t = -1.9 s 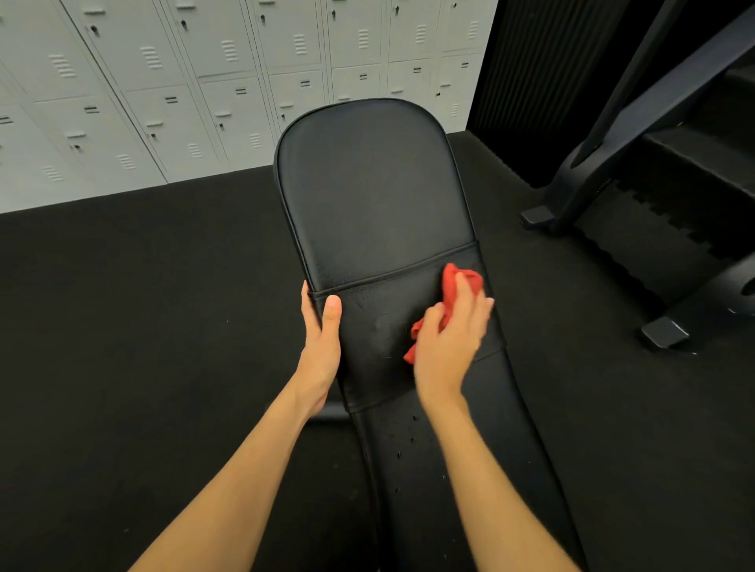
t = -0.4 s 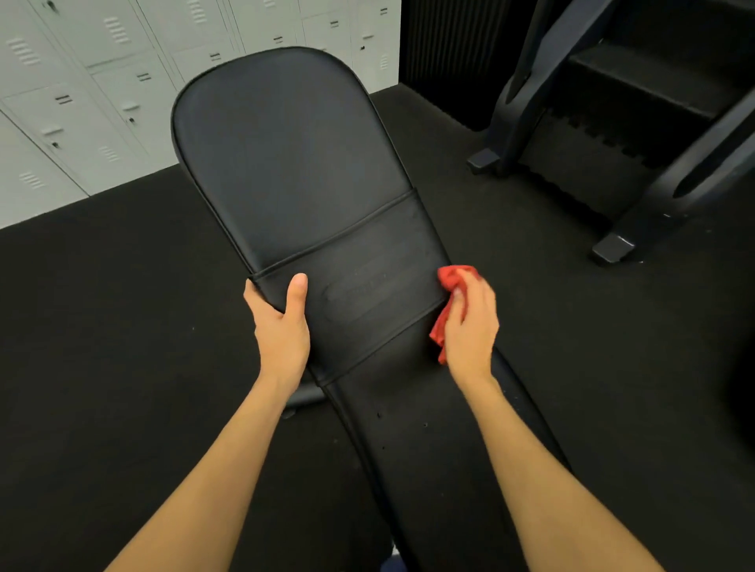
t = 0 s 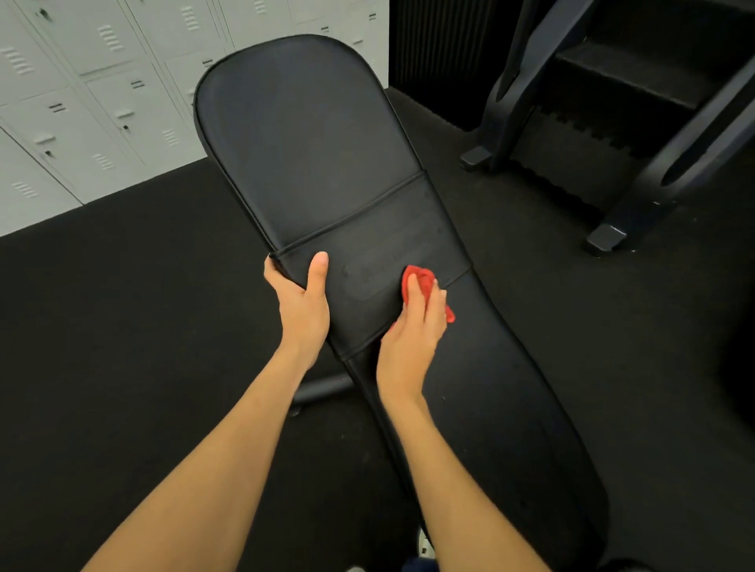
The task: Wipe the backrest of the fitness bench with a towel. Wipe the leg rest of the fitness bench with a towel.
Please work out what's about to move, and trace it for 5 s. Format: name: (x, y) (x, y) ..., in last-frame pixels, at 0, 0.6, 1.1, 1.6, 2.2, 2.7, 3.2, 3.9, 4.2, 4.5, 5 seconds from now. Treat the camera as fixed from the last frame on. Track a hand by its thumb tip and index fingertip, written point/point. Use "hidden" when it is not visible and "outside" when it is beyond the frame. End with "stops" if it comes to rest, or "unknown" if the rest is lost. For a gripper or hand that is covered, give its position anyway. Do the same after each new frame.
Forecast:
red towel: (423, 295) (395, 438) (364, 316) (410, 439) (397, 356) (432, 411) (435, 320) (461, 281) (481, 328) (502, 388) (499, 337)
left hand: (319, 254)/(266, 258) (345, 366)/(342, 362) (378, 335)/(364, 288) (436, 449)/(446, 418) (426, 352)/(425, 322) (437, 423)/(466, 389) (450, 324)/(451, 295) (470, 283)/(475, 259) (492, 335)/(495, 303) (504, 398)/(524, 374) (513, 337)/(513, 317)
right hand: (409, 313)/(415, 281) (406, 404)/(392, 378) (512, 294)/(485, 293) (446, 294)/(463, 243) (446, 294)/(467, 243) (478, 288)/(485, 250) (501, 314)/(491, 308) (517, 329)/(496, 341) (522, 341)/(508, 346) (531, 356)/(510, 360) (536, 363)/(519, 354)

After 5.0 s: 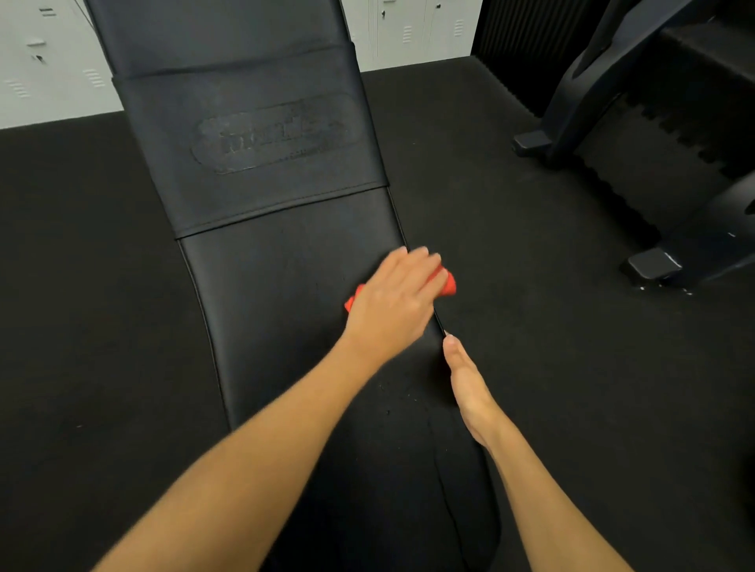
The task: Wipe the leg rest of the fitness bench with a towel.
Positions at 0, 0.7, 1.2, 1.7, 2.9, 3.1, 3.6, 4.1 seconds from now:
red towel: (403, 288) (372, 213) (377, 363) (374, 240) (340, 319) (345, 226) (377, 378) (353, 246)
left hand: (417, 291)/(431, 270) (369, 221)/(389, 193) (356, 371)/(389, 345) (366, 266)/(386, 223) (324, 330)/(356, 306) (335, 233)/(353, 198) (353, 387)/(391, 368) (358, 275)/(365, 238)
right hand: (448, 337)/(442, 327) (465, 279)/(446, 272) (425, 280)/(417, 277) (426, 286)/(414, 276) (428, 285)/(421, 277) (428, 286)/(420, 278) stops

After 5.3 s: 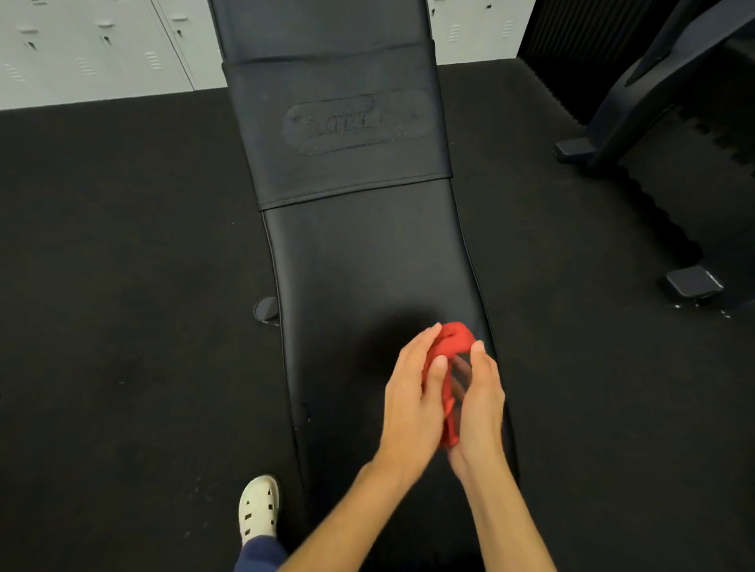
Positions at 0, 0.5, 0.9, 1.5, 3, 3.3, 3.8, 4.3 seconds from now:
red towel: (449, 372) (470, 270) (322, 331) (339, 276) (326, 237) (325, 332) (387, 249) (407, 338)
left hand: (439, 355)/(439, 323) (263, 267)/(261, 248) (257, 268)/(289, 269) (272, 275)/(307, 278) (261, 280)/(295, 276) (280, 283)/(320, 290) (283, 303)/(277, 290) (314, 302)/(276, 301)
right hand: (469, 344)/(455, 340) (476, 261)/(483, 244) (299, 343)/(282, 308) (307, 276)/(317, 249) (315, 232)/(313, 199) (326, 333)/(306, 299) (388, 260)/(370, 212) (397, 346)/(385, 316)

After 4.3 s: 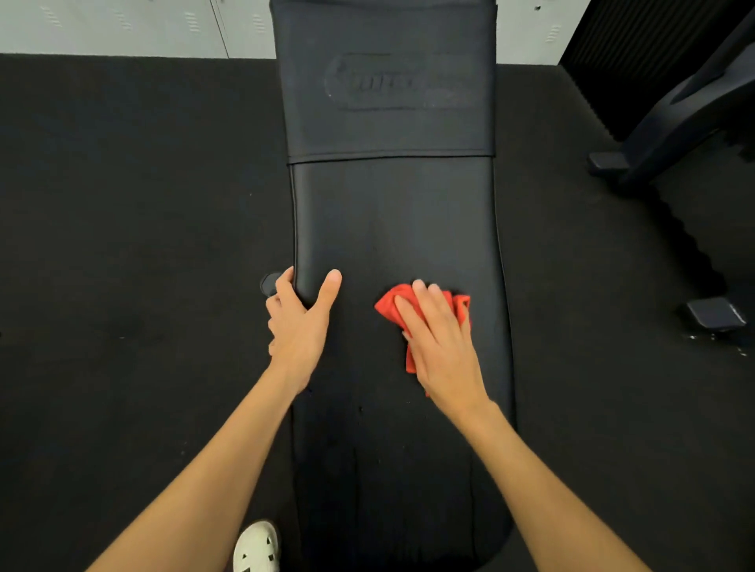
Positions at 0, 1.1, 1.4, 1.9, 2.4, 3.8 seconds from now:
red towel: (423, 321) (499, 335) (480, 253) (443, 281) (363, 313) (374, 223)
left hand: (332, 269)/(292, 265) (334, 271)/(292, 263) (335, 271)/(294, 263) (291, 263)/(307, 264) (277, 275)/(311, 270) (273, 311)/(304, 300)
right hand: (412, 327)/(404, 295) (503, 323)/(515, 291) (468, 242)/(491, 210) (442, 276)/(446, 235) (347, 317)/(329, 281) (368, 218)/(352, 180)

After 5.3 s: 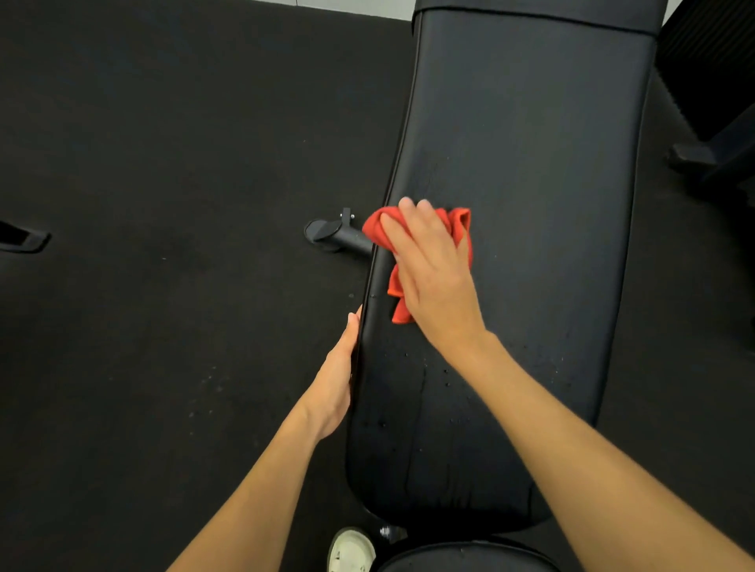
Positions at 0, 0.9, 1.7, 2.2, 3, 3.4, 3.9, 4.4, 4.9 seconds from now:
red towel: (418, 254) (418, 280) (505, 198) (437, 404) (508, 316) (496, 379) (550, 273) (552, 362) (592, 337)
left hand: (361, 314)/(391, 317) (323, 345)/(365, 338) (374, 298)/(363, 273) (397, 312)/(365, 275) (402, 316)/(363, 276) (399, 316)/(358, 277) stops
right hand: (414, 253)/(395, 216) (411, 287)/(386, 248) (491, 181)/(487, 142) (425, 429)/(396, 380) (485, 321)/(483, 276) (496, 391)/(465, 345) (521, 274)/(542, 232) (535, 391)/(543, 321) (581, 330)/(611, 293)

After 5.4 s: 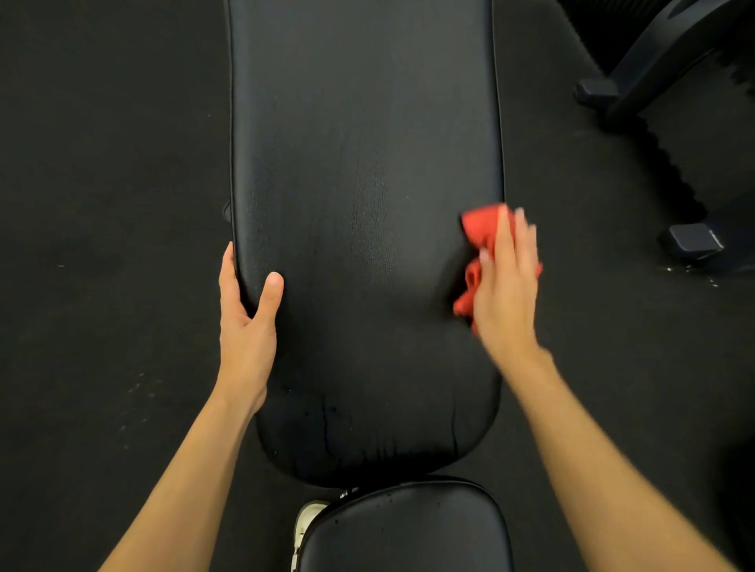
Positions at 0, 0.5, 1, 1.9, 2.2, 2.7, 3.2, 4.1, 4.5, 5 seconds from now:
red towel: (494, 262) (478, 302) (487, 239) (481, 223) (462, 269) (489, 175) (350, 297) (303, 280) (359, 90) (314, 280)
left hand: (274, 272)/(225, 239) (273, 272)/(226, 239) (275, 275)/(227, 242) (273, 280)/(230, 244) (272, 280)/(229, 243) (233, 227)/(237, 205) (211, 237)/(247, 220) (219, 282)/(260, 267) (231, 311)/(256, 290) (242, 325)/(273, 312)
right hand: (489, 254)/(503, 211) (469, 310)/(471, 260) (496, 224)/(511, 184) (479, 206)/(487, 170) (443, 278)/(438, 227) (513, 143)/(518, 96) (337, 326)/(274, 294) (283, 295)/(234, 259) (346, 50)/(329, 5) (298, 282)/(273, 242)

